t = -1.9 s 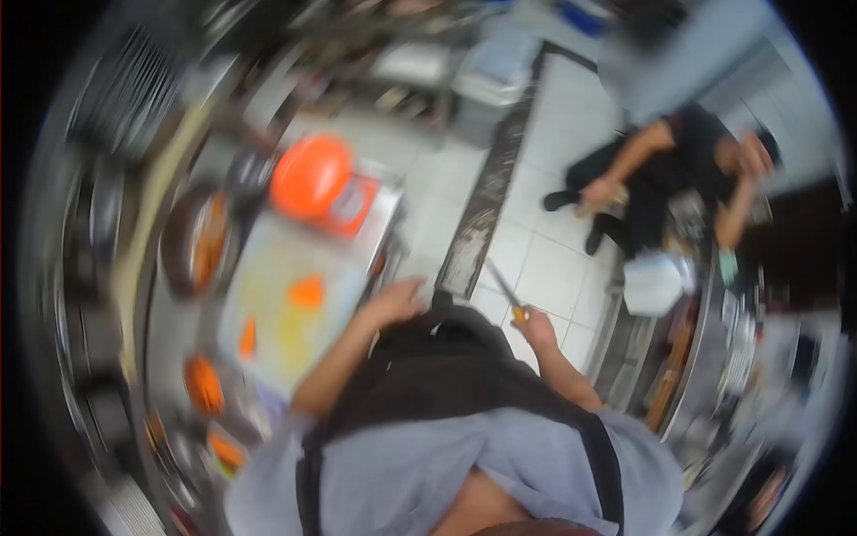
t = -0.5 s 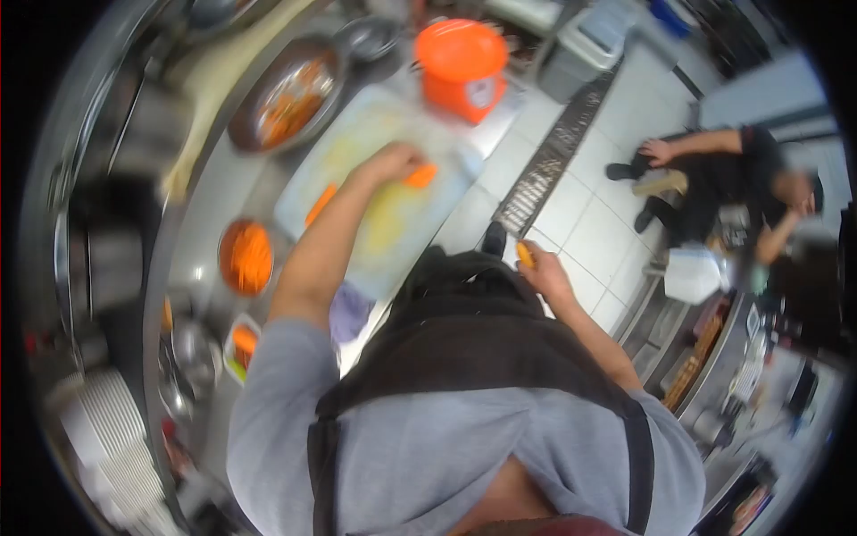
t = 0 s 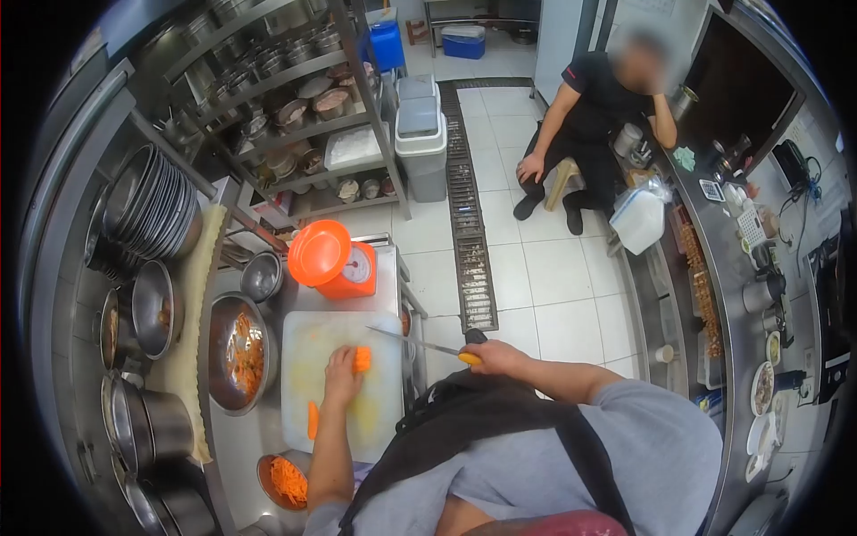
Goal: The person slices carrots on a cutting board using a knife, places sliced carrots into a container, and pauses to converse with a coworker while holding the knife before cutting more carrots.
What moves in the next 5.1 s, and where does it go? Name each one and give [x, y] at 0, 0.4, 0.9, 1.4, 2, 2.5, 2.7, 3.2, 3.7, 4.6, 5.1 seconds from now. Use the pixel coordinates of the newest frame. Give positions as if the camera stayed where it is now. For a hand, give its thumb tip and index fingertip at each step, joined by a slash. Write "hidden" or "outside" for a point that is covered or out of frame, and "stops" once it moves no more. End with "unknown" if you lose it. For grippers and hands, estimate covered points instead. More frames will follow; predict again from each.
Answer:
knife with yellow handle: [431, 346] [429, 345] [427, 344] [425, 327] [457, 252] [443, 239] [428, 243] [442, 254] [442, 264] [444, 268] [436, 287]
left hand: [359, 372]/[354, 351] [361, 363]/[355, 342] [366, 366]/[362, 345] [435, 326]/[440, 335] [475, 249]/[475, 254] [450, 231]/[450, 240] [433, 233]/[433, 242] [449, 245]/[444, 251] [448, 254]/[443, 258] [455, 259]/[453, 269] [447, 279]/[444, 287]
right hand: [473, 367]/[462, 350] [472, 365]/[462, 347] [471, 364]/[461, 348] [475, 347]/[467, 318] [507, 263]/[494, 238] [598, 278]/[611, 281] [653, 320]/[660, 322] [602, 187]/[607, 195] [623, 276]/[628, 279] [557, 256]/[560, 258] [584, 266]/[584, 267]

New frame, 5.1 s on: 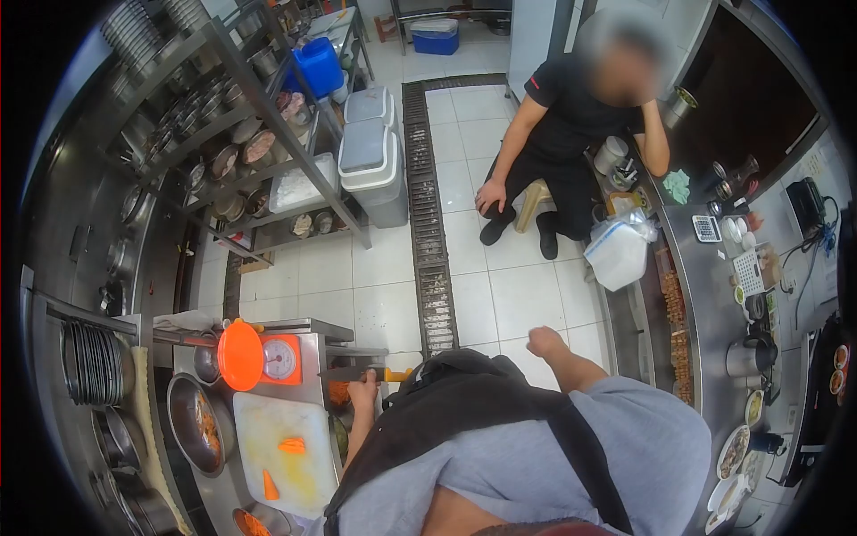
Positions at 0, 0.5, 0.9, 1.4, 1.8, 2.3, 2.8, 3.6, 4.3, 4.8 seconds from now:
knife with yellow handle: [362, 374] [364, 379] [361, 391] [367, 378] [385, 340] [381, 352] [354, 356] [387, 336] stops
left hand: [371, 367]/[371, 372] [372, 374]/[368, 380] [369, 382]/[369, 385] [376, 370]/[375, 373] [404, 332]/[407, 337] [395, 344]/[398, 345] [362, 351]/[360, 350] [397, 328]/[400, 334] [406, 330]/[409, 334] [405, 333]/[409, 336]
right hand: [531, 340]/[534, 339] [508, 332]/[512, 333] [542, 344]/[549, 345] [521, 345]/[530, 344] [419, 345]/[415, 317] [421, 353]/[417, 330] [559, 363]/[567, 365] [430, 331]/[428, 312] [434, 342]/[430, 320] [437, 343]/[434, 321]

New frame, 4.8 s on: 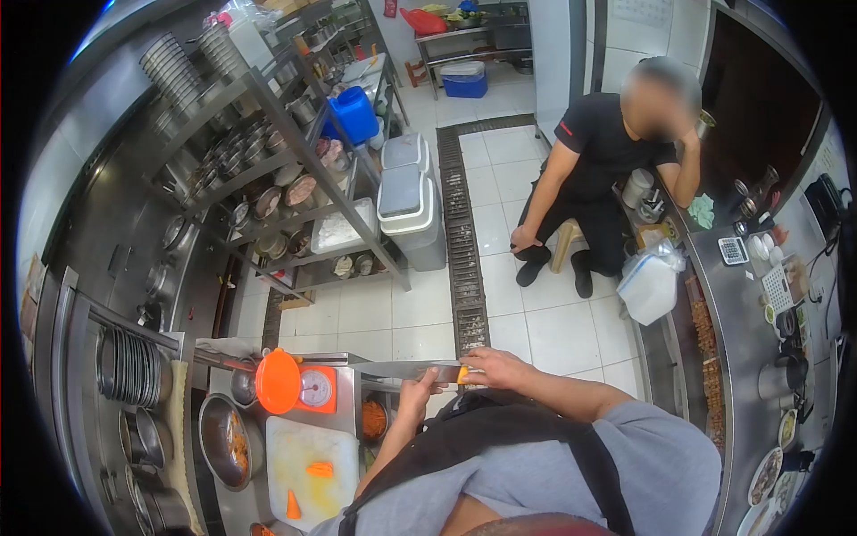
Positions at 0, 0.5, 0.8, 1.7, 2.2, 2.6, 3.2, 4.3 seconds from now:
right hand: [466, 377]/[464, 357] [466, 378]/[463, 358] [466, 376]/[462, 356] [465, 375]/[463, 355] [480, 375]/[480, 363] [508, 378]/[514, 367] [553, 379]/[564, 374] [538, 388]/[546, 380]

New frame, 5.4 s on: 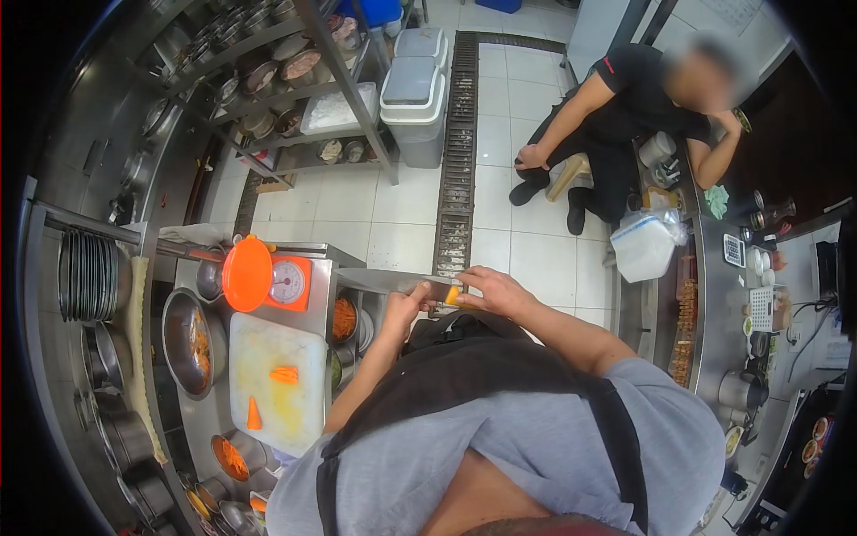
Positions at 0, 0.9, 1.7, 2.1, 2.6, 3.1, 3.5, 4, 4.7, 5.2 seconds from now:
knife with yellow handle: [415, 284] [412, 277] [423, 284] [394, 288] [399, 287] [412, 298] [414, 302] [422, 295] [406, 286] [421, 284]
left hand: [427, 278]/[431, 287] [427, 272]/[429, 279] [369, 262]/[370, 263] [319, 280]/[323, 274] [321, 281]/[324, 275] [333, 296]/[337, 300] [329, 299]/[331, 300] [333, 289]/[336, 286] [322, 285]/[327, 281] [335, 273]/[337, 268]
right hand: [461, 297]/[459, 273] [460, 294]/[459, 270] [471, 303]/[479, 290] [446, 301]/[450, 287] [448, 303]/[453, 289] [460, 309]/[464, 295] [459, 313]/[464, 300] [464, 311]/[467, 296] [454, 299]/[445, 265] [464, 302]/[457, 268]

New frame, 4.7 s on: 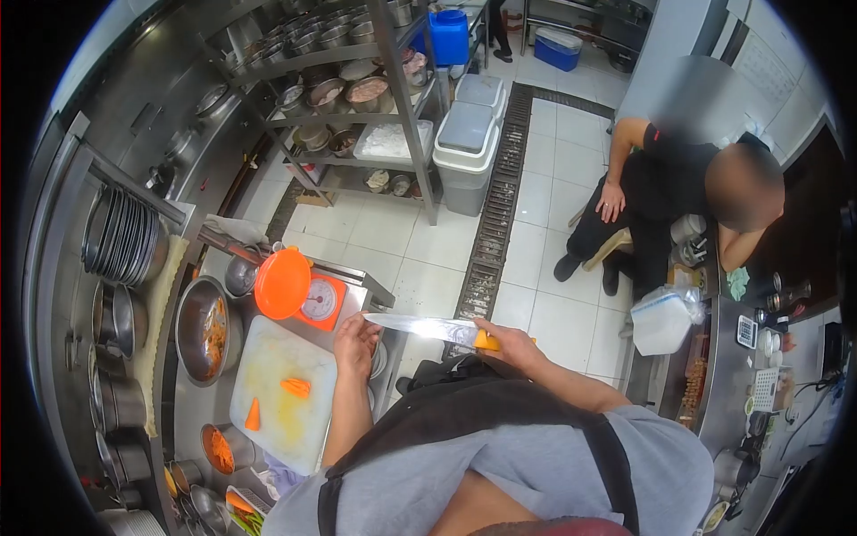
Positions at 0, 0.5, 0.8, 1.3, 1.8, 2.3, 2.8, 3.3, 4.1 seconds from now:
knife with yellow handle: [439, 330] [454, 330] [458, 331] [460, 331] [456, 327] [363, 389] [333, 398] [295, 414] [298, 405]
tapered carrot piece: [253, 415] [253, 415] [253, 415] [253, 415] [253, 415] [255, 414] [256, 412] [238, 427] [273, 415]
left hand: [359, 312]/[364, 310] [374, 304]/[376, 300] [378, 306]/[380, 303] [379, 307]/[381, 304] [370, 368]/[372, 375] [260, 402]/[256, 397] [264, 418]/[253, 411] [245, 429]/[243, 422] [278, 416]/[274, 408]
right hand: [482, 349]/[479, 316] [490, 354]/[490, 322] [494, 356]/[494, 323] [497, 355]/[496, 323] [481, 357]/[479, 337] [376, 404]/[376, 385] [359, 431]/[364, 415] [322, 436]/[325, 421] [320, 422]/[330, 417]

